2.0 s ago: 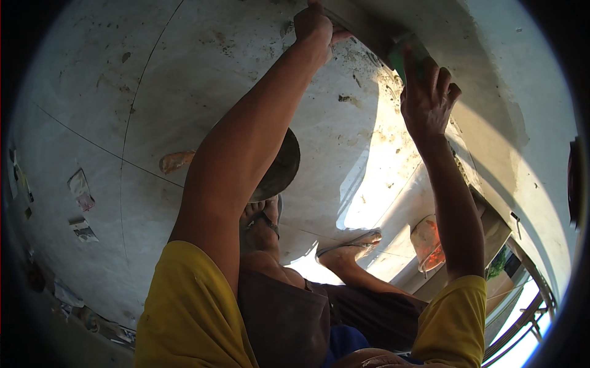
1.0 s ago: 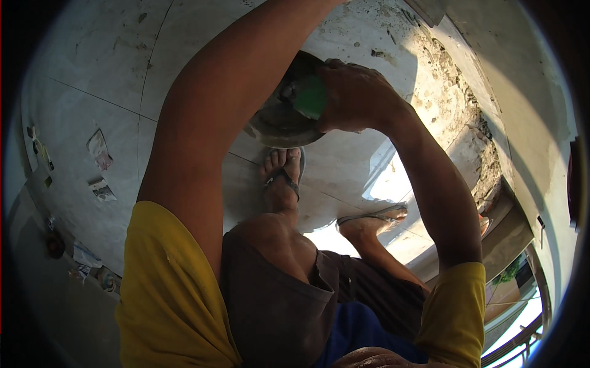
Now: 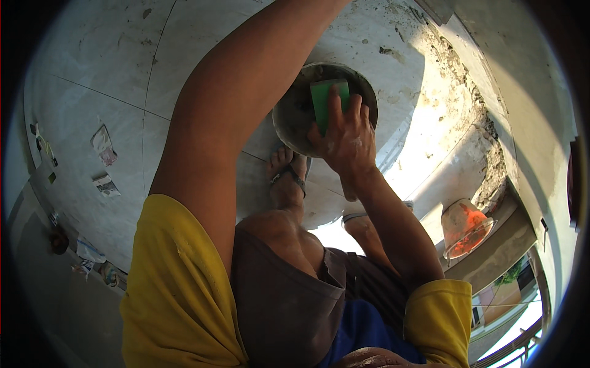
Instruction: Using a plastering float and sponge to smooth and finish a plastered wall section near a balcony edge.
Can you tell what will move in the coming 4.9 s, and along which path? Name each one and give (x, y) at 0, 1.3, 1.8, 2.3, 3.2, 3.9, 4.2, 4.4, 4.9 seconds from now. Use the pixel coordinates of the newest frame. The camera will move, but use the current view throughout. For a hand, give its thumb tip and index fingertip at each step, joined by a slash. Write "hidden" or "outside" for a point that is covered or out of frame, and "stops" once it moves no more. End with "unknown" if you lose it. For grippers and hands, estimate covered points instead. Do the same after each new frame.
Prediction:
green sponge block: (329, 103) outside outside outside outside (450, 11) (439, 2) (453, 13) (460, 21)
long grey plastering float board: (435, 9) outside outside outside outside outside outside outside outside
right hand: (317, 127)/(334, 90) outside outside outside (435, 5)/outside (465, 39)/(458, 4) (453, 30)/outside (462, 37)/(456, 7) (464, 41)/(459, 10)

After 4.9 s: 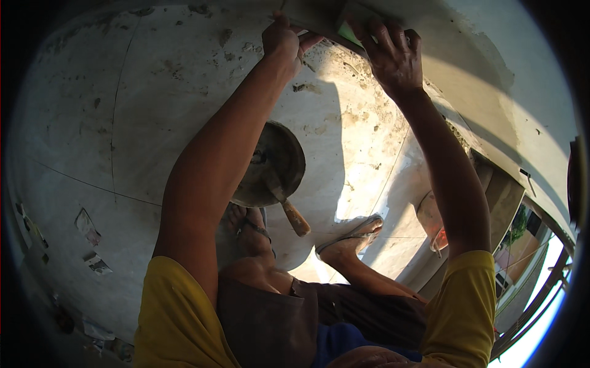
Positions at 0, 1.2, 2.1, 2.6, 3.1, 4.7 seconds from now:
green sponge block: (355, 27) (386, 47) (275, 181) (251, 161) (380, 143) (398, 63)
long grey plastering float board: (320, 18) (359, 38) (402, 79) (402, 75) (383, 59) (370, 47)
left hand: (275, 11)/(297, 13) (329, 30)/(347, 34) (342, 28)/(356, 45) (343, 28)/(353, 42) (336, 31)/(345, 43) (335, 32)/(355, 44)
right hand: (367, 45)/(349, 18) (405, 69)/(389, 44) (278, 206)/(277, 161) (258, 180)/(264, 147) (390, 154)/(393, 109) (411, 80)/(398, 55)

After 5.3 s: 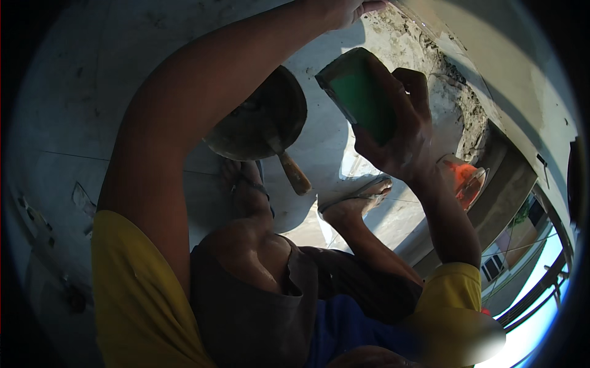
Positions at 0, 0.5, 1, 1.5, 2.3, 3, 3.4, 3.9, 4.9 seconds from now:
green sponge block: (358, 94) (249, 93) (290, 124) (416, 8) (444, 27) outside outside outside outside
long grey plastering float board: (417, 18) (416, 21) (418, 17) outside outside outside outside hidden hidden
right hand: (365, 121)/(372, 58) (241, 120)/(250, 81) (298, 138)/(303, 86) (424, 26)/outside (446, 39)/(435, 9) (422, 13)/outside (414, 11)/outside (408, 8)/outside (402, 2)/outside

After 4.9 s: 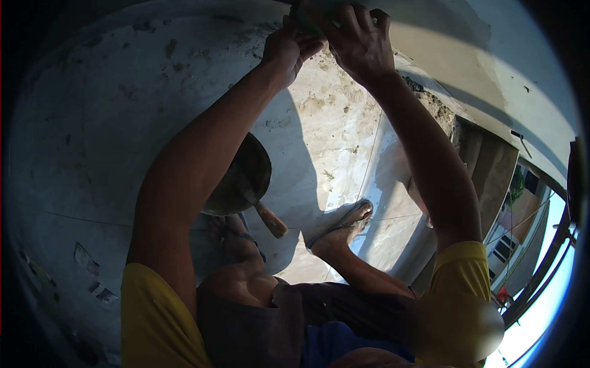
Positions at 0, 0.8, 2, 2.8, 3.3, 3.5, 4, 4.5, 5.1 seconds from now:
green sponge block: (315, 18) (408, 67) (385, 88) (393, 54) (383, 48) (335, 27) (336, 27) (336, 29) (391, 47)
long grey plastering float board: hidden (332, 31) (345, 36) (347, 34) (347, 33) (345, 43) (344, 42) (344, 43) (347, 34)
left hand: (285, 17)/(312, 26) (283, 18)/(307, 28) (302, 23)/(325, 34) (303, 21)/(323, 33) (303, 21)/(326, 32) stops
right hand: (341, 35)/(314, 9) (409, 87)/(410, 55) (394, 101)/(388, 66) (395, 67)/(389, 44) (391, 63)/(381, 40) (366, 45)/(348, 24) (366, 48)/(352, 24) (365, 45)/(349, 24) (400, 67)/(388, 43)

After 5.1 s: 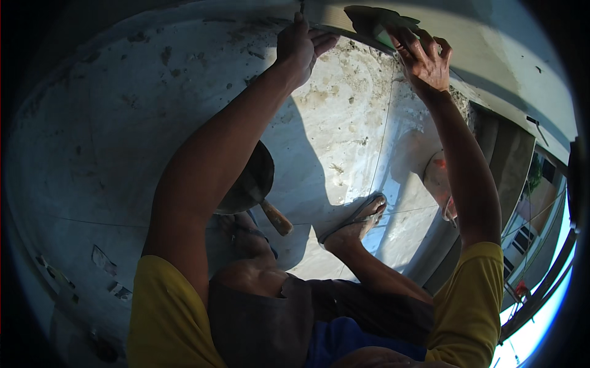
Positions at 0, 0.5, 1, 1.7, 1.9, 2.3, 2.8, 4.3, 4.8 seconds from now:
green sponge block: (391, 31) (395, 68) (402, 71) (383, 65) (384, 65) (370, 60) (319, 70) outside (303, 138)
long grey plastering float board: (343, 21) (335, 22) (343, 24) (323, 20) (324, 20) (304, 15) (219, 80) (153, 110) (177, 136)
left hand: (297, 13)/(324, 22) (294, 13)/(319, 23) (299, 15)/(327, 25) (278, 15)/(305, 23) (280, 13)/(305, 21) (262, 10)/(279, 13) (177, 32)/(190, 35) (116, 64)/(138, 55) (127, 86)/(144, 85)
right hand: (403, 52)/(386, 27) (412, 77)/(392, 50) (416, 80)/(395, 55) (398, 72)/(377, 46) (397, 72)/(376, 45) (384, 65)/(360, 38) (324, 94)/(333, 38) outside (308, 140)/(301, 89)

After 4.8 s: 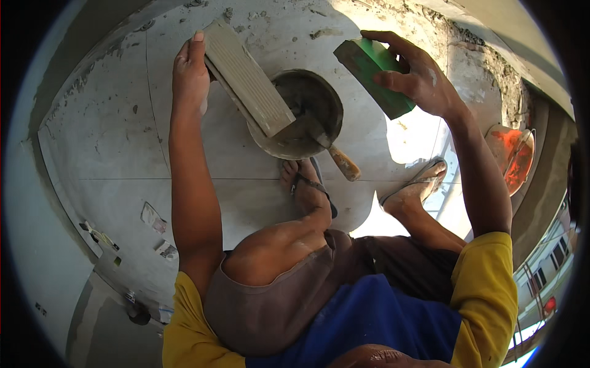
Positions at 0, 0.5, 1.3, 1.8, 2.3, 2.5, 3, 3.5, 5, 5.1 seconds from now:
green sponge block: (373, 78) (295, 103) (303, 112) (308, 117) (330, 97) (449, 97) (485, 70) (493, 57) (480, 23) (479, 21)
long grey plastering float board: (246, 79) (239, 118) (238, 106) (220, 100) (216, 88) (280, 43) (434, 23) (445, 13) (433, 4) (434, 5)
left hand: (195, 33)/(211, 36) (205, 74)/(209, 88) (197, 58)/(206, 69) (167, 64)/(180, 70) (160, 55)/(180, 58) (210, 10)/(228, 16) (404, 1)/(403, 7) outside/(414, 1) outside outside
right hand: (379, 77)/(368, 36) (293, 127)/(298, 95) (282, 120)/(285, 98) (299, 108)/(304, 92) (331, 80)/(316, 76) (475, 104)/(424, 70) (499, 82)/(481, 59) (509, 68)/(492, 39) (482, 39)/(484, 13) (480, 37)/(480, 10)

